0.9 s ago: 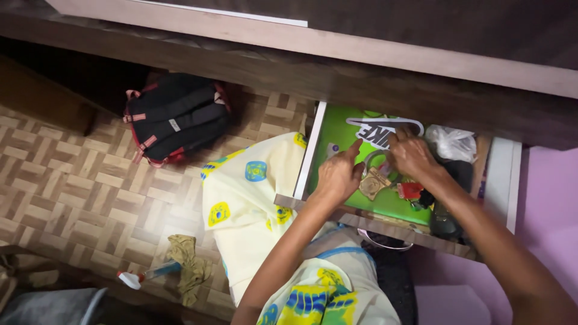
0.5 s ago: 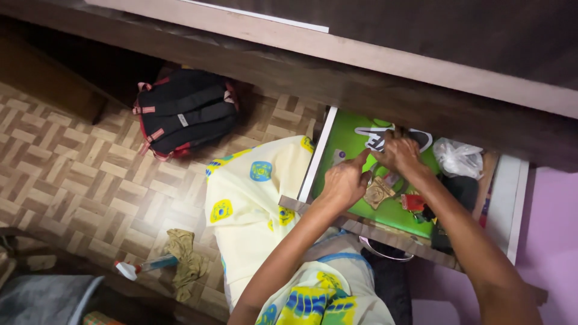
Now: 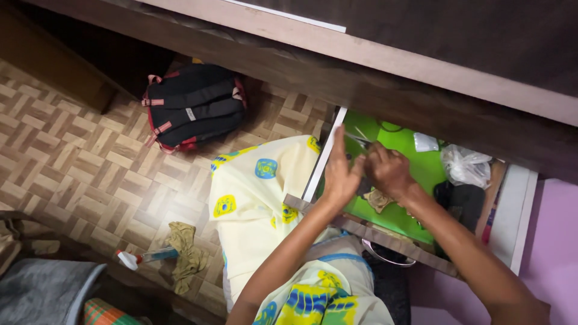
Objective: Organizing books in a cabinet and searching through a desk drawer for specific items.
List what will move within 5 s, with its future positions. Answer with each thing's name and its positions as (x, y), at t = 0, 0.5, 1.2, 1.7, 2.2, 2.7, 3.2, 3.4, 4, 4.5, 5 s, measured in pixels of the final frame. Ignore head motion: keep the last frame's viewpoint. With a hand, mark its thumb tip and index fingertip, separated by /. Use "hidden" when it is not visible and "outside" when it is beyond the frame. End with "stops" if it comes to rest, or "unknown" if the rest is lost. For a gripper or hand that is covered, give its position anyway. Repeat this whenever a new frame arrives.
Nike logo sticker: (361, 141) (358, 153) (345, 150) (345, 149) (349, 153) (364, 157) (352, 154) stops
left hand: (362, 158)/(342, 127) (344, 155)/(325, 129) (336, 153)/(341, 137) (335, 148)/(341, 134) stops
right hand: (372, 161)/(374, 153) (355, 171)/(357, 160) (375, 123)/(383, 119) (388, 127)/(385, 124) (379, 136)/(378, 141) (372, 162)/(371, 156) (403, 187)/(403, 183) (407, 194)/(398, 184) (397, 204)/(396, 196) (384, 202)/(370, 179) (379, 200)/(373, 191)

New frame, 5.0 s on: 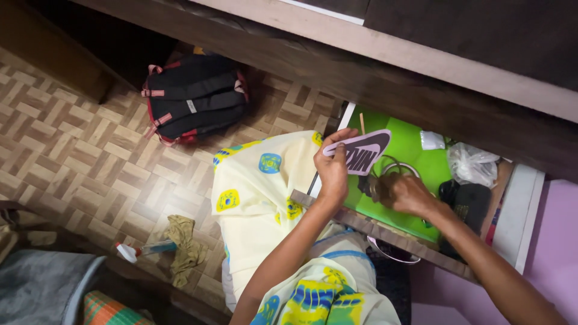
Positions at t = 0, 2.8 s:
left hand: (342, 143)/(349, 131) (352, 150)/(358, 141)

